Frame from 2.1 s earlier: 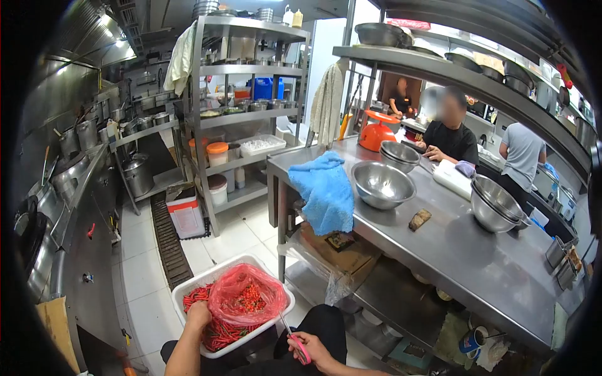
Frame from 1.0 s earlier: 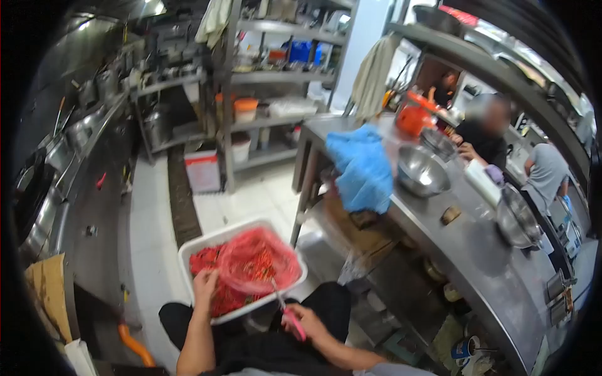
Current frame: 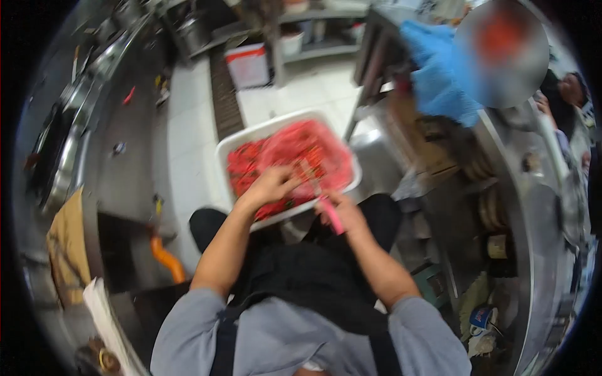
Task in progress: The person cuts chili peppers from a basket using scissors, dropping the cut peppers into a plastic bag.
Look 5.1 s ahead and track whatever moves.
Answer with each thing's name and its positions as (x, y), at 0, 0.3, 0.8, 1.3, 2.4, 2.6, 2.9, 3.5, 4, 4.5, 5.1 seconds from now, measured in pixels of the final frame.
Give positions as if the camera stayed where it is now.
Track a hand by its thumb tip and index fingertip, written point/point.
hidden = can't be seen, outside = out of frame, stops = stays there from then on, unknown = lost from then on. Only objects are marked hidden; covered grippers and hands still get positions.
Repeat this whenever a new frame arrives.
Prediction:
pink-handled scissors: (324, 200) (326, 208) (321, 205) (320, 207) (316, 213) (320, 212) (321, 207) (321, 211) (318, 206) (348, 207) (352, 219)
left hand: (298, 184)/(290, 185) (289, 177)/(285, 181) (303, 185)/(299, 188) (294, 180)/(292, 184) (287, 183)/(286, 189) (292, 175)/(291, 184) (302, 181)/(300, 184) (291, 183)/(287, 187) (305, 187)/(302, 189) (292, 181)/(292, 171) (250, 152)/(248, 145)
right hand: (315, 206)/(315, 196) (318, 210)/(318, 204) (314, 206)/(314, 201) (313, 210)/(313, 203) (307, 218)/(306, 211) (310, 215)/(310, 206) (314, 213)/(314, 198) (313, 216)/(314, 212) (311, 209)/(311, 202) (340, 212)/(342, 204) (345, 222)/(353, 211)

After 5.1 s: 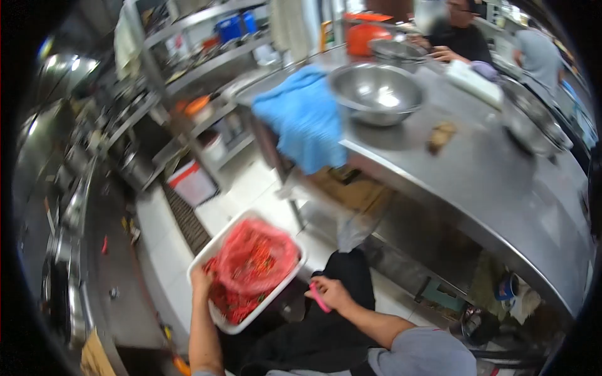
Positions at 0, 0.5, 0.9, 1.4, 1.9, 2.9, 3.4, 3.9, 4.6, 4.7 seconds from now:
left hand: (210, 270)/(206, 264) (207, 274)/(207, 271) (204, 276)/(204, 272) (209, 278)/(208, 273) (207, 281)/(207, 277) (205, 278)/(205, 275) (208, 286)/(207, 285) (201, 269)/(204, 271) stops

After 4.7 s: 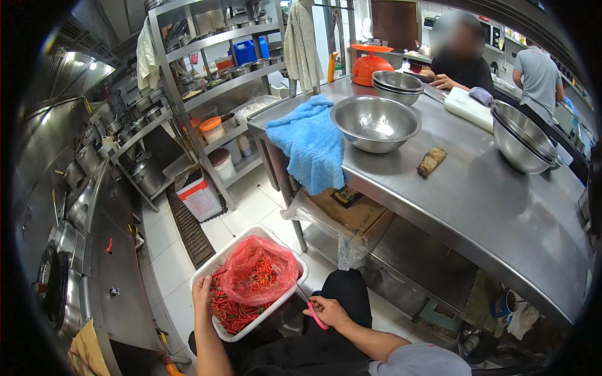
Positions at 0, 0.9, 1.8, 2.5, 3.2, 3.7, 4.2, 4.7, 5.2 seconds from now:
pink-handled scissors: (309, 305) (313, 301) (262, 290) (272, 301) (275, 301) (275, 301) (273, 298) (276, 296) (279, 296)
red chili pepper: (214, 276) (231, 253) (246, 277) (251, 280) (258, 283) (258, 287) (260, 287) hidden hidden
left hand: (208, 276)/(212, 280) (228, 257)/(229, 260) (241, 282)/(242, 282) (246, 285)/(246, 284) (253, 288)/(253, 286) (254, 288)/(253, 287) (258, 289)/(256, 288) (238, 280)/(239, 277) (213, 286)/(212, 283)
right hand: (305, 313)/(311, 300) (306, 308)/(312, 297) (258, 291)/(260, 288) (267, 305)/(269, 303) (270, 306)/(272, 302) (271, 306)/(275, 304) (268, 302)/(271, 299) (270, 300)/(274, 297) (276, 301)/(278, 299)

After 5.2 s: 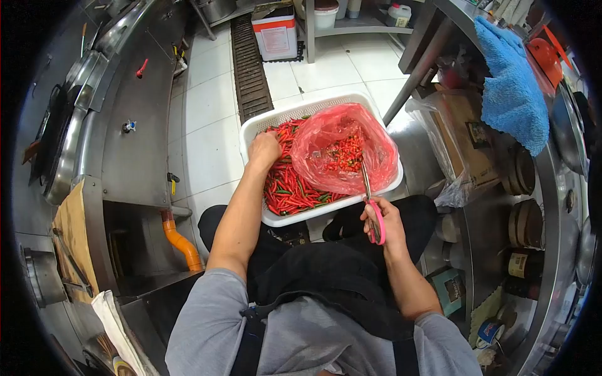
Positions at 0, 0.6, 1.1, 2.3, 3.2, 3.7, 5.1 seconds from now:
pink-handled scissors: (371, 201) (343, 203) (343, 202) (352, 198) (351, 202) (349, 201) (367, 209)
red chili pepper: hidden (287, 160) (314, 149) (338, 180) (330, 173) (336, 178) hidden
left hand: (274, 143)/(273, 139) (282, 162)/(280, 159) (301, 150)/(302, 148) (329, 182)/(326, 181) (327, 173)/(322, 173) (332, 180)/(329, 179) (264, 151)/(265, 146)
right hand: (367, 206)/(364, 202) (335, 213)/(337, 199) (335, 212)/(336, 199) (345, 203)/(345, 195) (344, 209)/(345, 204) (341, 207)/(343, 202) (361, 218)/(363, 207)

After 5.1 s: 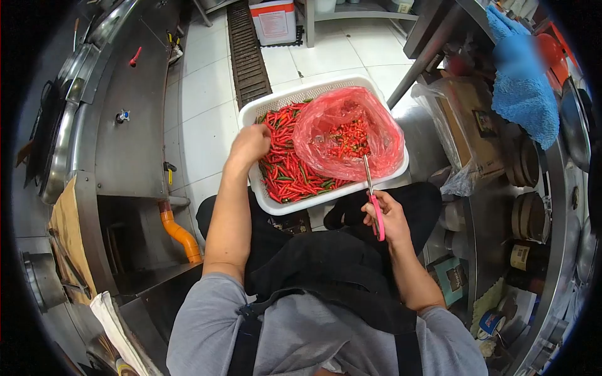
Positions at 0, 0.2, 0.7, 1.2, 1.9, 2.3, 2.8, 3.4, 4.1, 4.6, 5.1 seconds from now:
pink-handled scissors: (373, 196) (371, 197) (373, 199) (371, 199) (379, 200) (381, 194) (363, 185) (351, 186) (359, 192) (357, 184) (366, 186)
red chili pepper: hidden hidden (278, 124) (287, 116) (323, 94) (336, 104) (348, 144) (336, 154) (344, 158) (348, 162) hidden
left hand: (264, 136)/(265, 131) (271, 145)/(275, 138) (276, 130)/(274, 126) (286, 122)/(288, 109) (314, 106)/(315, 98) (331, 112)/(333, 106) (341, 146)/(339, 142) (330, 157)/(326, 152) (339, 157)/(336, 152) (344, 162)/(341, 158) (287, 115)/(289, 109)
right hand: (366, 205)/(368, 194) (365, 205)/(366, 194) (367, 208)/(369, 197) (364, 208)/(365, 196) (371, 211)/(370, 199) (374, 202)/(373, 190) (354, 193)/(358, 179) (345, 191)/(346, 187) (351, 198)/(352, 192) (351, 189)/(350, 185) (360, 188)/(359, 184)

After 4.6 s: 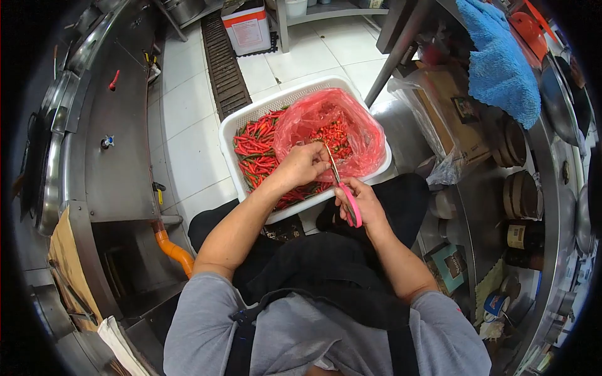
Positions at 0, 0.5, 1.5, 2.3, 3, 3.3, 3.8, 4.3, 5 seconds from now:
pink-handled scissors: (341, 185) (350, 186) (343, 200) (343, 197) (346, 198) (344, 196) (345, 199) (348, 185) (363, 199)
dark chili pepper: hidden hidden (327, 181) (329, 175) (325, 168) (330, 176) (329, 174) (326, 144) hidden
left hand: (326, 165)/(322, 162) (265, 125)/(267, 119) (324, 190)/(321, 187) (324, 181)/(322, 176) (321, 174)/(320, 172) (325, 178)/(325, 175) (325, 176)/(322, 172) (321, 153)/(321, 147) (256, 151)/(255, 143)
right hand: (335, 191)/(335, 186) (344, 189)/(344, 185) (337, 209)/(336, 193) (336, 204)/(336, 191) (339, 207)/(339, 194) (337, 205)/(337, 196) (337, 207)/(339, 195) (340, 190)/(341, 187) (358, 205)/(356, 200)

